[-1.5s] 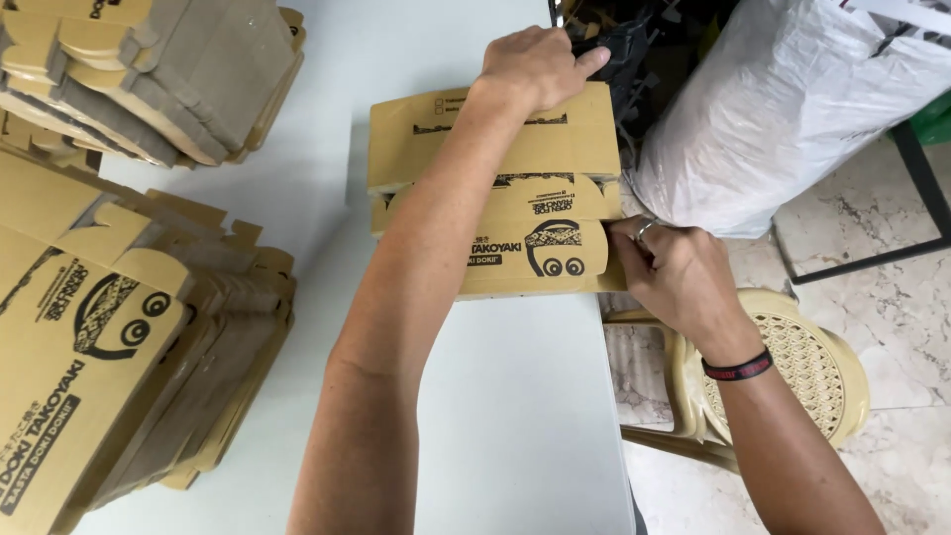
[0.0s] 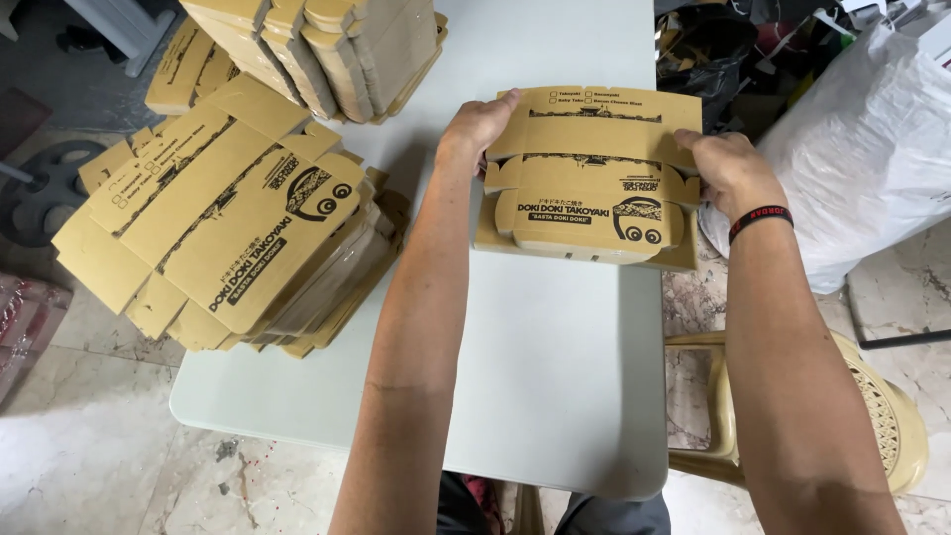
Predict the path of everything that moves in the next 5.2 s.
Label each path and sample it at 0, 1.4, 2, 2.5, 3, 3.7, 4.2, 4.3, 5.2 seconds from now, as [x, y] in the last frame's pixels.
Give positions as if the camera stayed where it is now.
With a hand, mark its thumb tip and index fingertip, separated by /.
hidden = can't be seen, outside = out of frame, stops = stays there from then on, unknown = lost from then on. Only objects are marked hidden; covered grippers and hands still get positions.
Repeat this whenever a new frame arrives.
thick bundle of printed cardboard box blanks: [230, 201] [263, 194] [265, 193] [248, 191] [264, 194] [511, 302] [547, 339] [549, 340] [540, 375]
left hand: [516, 91]/[487, 115] [188, 123]/[180, 148] [190, 118]/[175, 145] [168, 104]/[137, 124] [177, 110]/[132, 103] [370, 328]/[376, 316] [455, 475]/[442, 490] [404, 437]/[393, 440] [413, 430]/[337, 336]
right hand: [675, 133]/[700, 144] [264, 241]/[309, 296] [267, 234]/[314, 261] [275, 234]/[302, 267] [341, 243]/[355, 259] [570, 361]/[597, 271] [515, 364]/[522, 247] [522, 365]/[527, 246] [509, 406]/[577, 370]

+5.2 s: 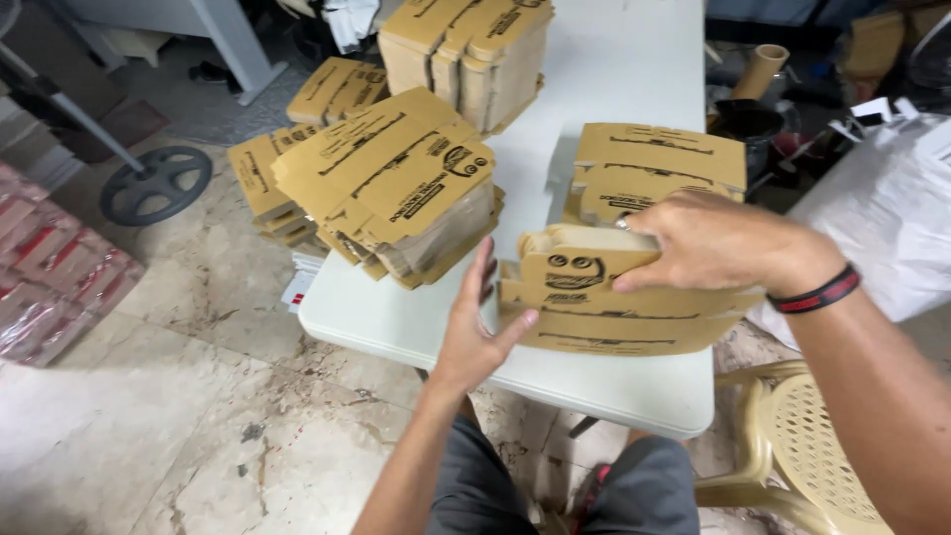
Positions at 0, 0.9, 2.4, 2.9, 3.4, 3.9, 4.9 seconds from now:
thick bundle of printed cardboard box blanks: [624, 297] [628, 300] [629, 325] [578, 376] [565, 507] [494, 498] [507, 530]
left hand: [534, 308]/[487, 236] [550, 334]/[521, 281] [433, 498]/[501, 488] [533, 382]/[531, 367] [491, 458]/[470, 429] [426, 452]/[438, 418] [431, 414]/[429, 460]
right hand: [614, 290]/[671, 261] [853, 191]/[777, 228] [606, 314]/[683, 278] [657, 356]/[709, 417] [609, 447]/[652, 345] [490, 421]/[508, 406] [467, 496]/[487, 460]

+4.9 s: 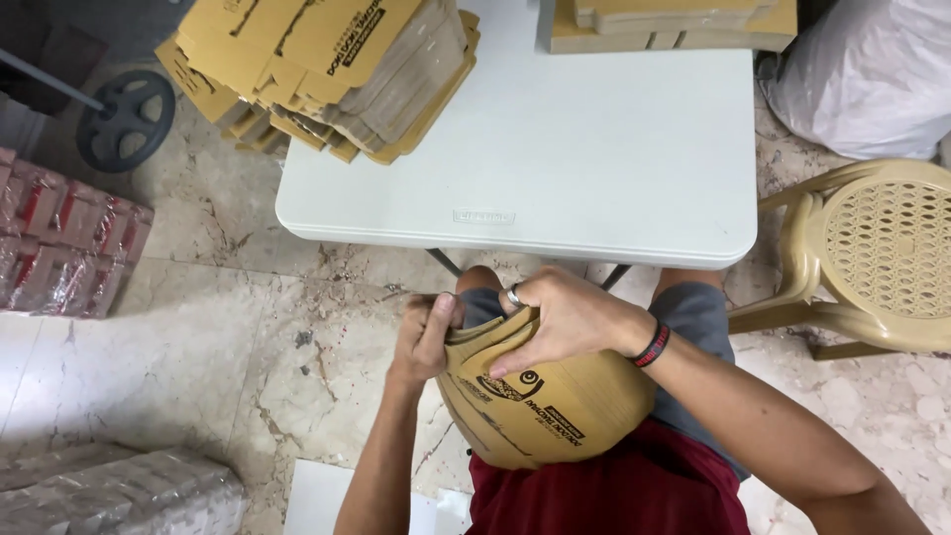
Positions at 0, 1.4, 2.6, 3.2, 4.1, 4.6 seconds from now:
left hand: [442, 294]/[451, 338] [410, 315]/[434, 362] [400, 327]/[427, 370] stops
right hand: [489, 366]/[507, 328] [635, 385]/[615, 374] [607, 386]/[584, 358] [628, 356]/[581, 345] [611, 386]/[584, 344] [633, 380]/[579, 342]

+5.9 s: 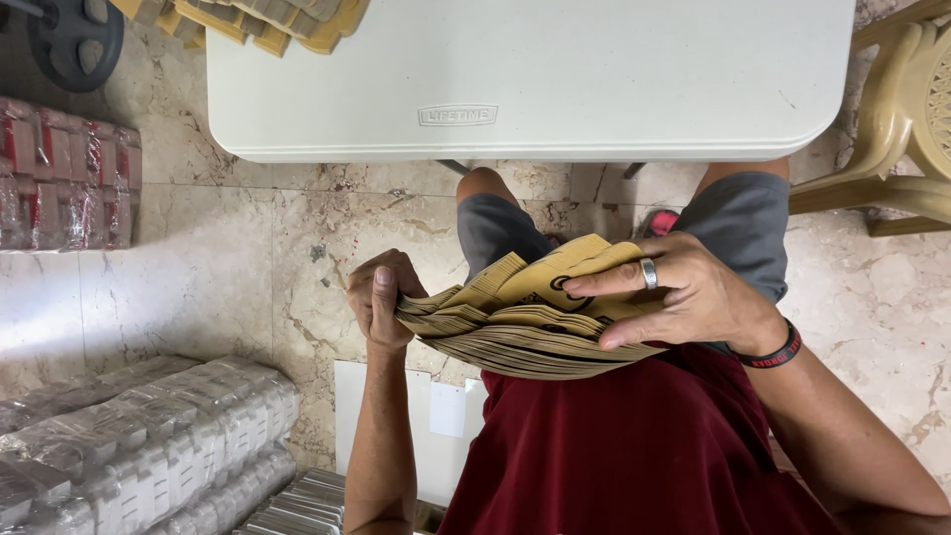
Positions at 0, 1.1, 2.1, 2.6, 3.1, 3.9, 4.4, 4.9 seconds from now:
right hand: [601, 342]/[571, 286] [591, 343]/[567, 281] [584, 343]/[563, 268] [586, 352]/[549, 280] [578, 345]/[548, 281] [568, 365]/[541, 287] [567, 340]/[546, 283] [568, 387]/[531, 288]

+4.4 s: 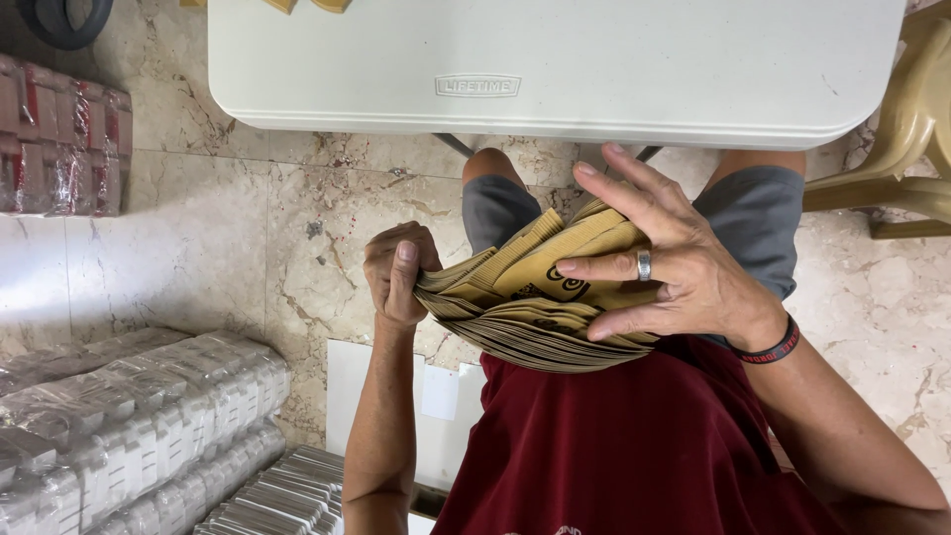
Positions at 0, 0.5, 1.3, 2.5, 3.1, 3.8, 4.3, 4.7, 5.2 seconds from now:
left hand: [409, 241]/[425, 283] [410, 240]/[426, 279] [412, 239]/[430, 279] [416, 236]/[433, 272] [416, 237]/[432, 273] [422, 234]/[434, 272] [424, 235]/[435, 271] [430, 231]/[439, 269] [432, 230]/[440, 269]
right hand: [583, 325]/[566, 264] [583, 372]/[551, 269] [577, 282]/[544, 272] [572, 372]/[539, 272] [555, 300]/[545, 267] [556, 362]/[533, 277] [558, 329]/[537, 274] [564, 354]/[536, 287] [559, 350]/[535, 284]

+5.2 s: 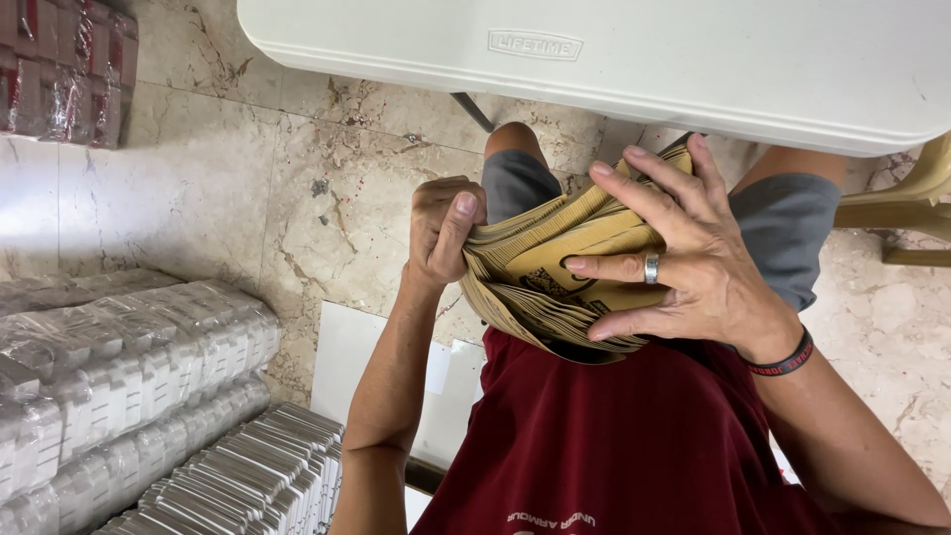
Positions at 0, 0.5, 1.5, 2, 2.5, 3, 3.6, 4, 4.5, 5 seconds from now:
thick bundle of printed cardboard box blanks: [571, 272] [575, 268] [576, 252] [590, 235] [647, 79] [650, 45] [667, 44] [645, 51] [671, 52] outside
thin batch of printed cardboard box blanks: hidden hidden hidden hidden hidden hidden [700, 29] [780, 27] outside outside
left hand: [468, 192]/[467, 235] [474, 187]/[476, 231] [503, 192]/[493, 221] [601, 170]/[534, 192] outside outside outside [610, 122]/[536, 43] outside outside
right hand: [582, 333]/[570, 262] [585, 333]/[568, 262] [596, 287]/[736, 172] [659, 277]/[834, 179] outside outside outside outside outside outside

